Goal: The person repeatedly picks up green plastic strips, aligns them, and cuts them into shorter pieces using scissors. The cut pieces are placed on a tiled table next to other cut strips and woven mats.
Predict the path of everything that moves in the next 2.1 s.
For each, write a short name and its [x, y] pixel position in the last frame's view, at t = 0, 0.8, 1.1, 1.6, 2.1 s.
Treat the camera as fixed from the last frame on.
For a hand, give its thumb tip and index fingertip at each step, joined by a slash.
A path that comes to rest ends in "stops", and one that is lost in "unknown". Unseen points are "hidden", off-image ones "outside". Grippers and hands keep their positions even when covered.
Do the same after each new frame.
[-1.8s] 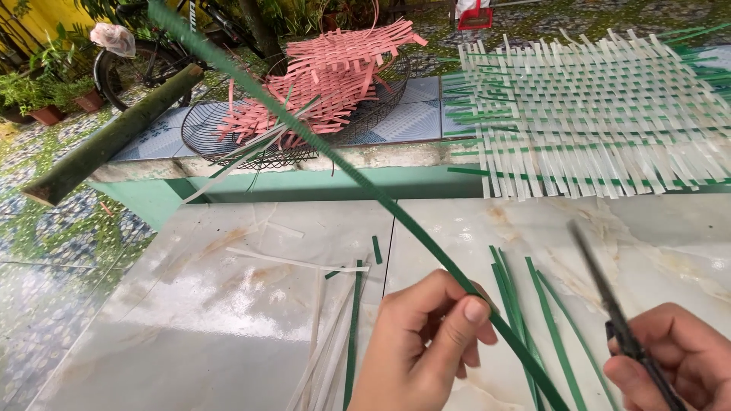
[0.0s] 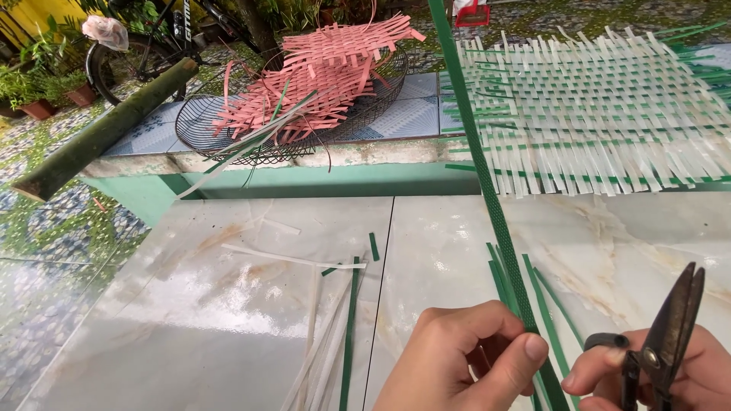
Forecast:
black scissors: [653, 358] outside outside outside outside
green plastic strip: [493, 205] [484, 356] [537, 407] stops
green plastic strip: [349, 333] [349, 333] [349, 333] [342, 356] [430, 358]
left hand: [543, 338]/[528, 372] [478, 401]/outside [455, 409]/outside [338, 371]/[333, 371] [424, 371]/[428, 376]
right hand: [586, 403]/[588, 363] outside outside/[730, 317] outside/[728, 324] outside

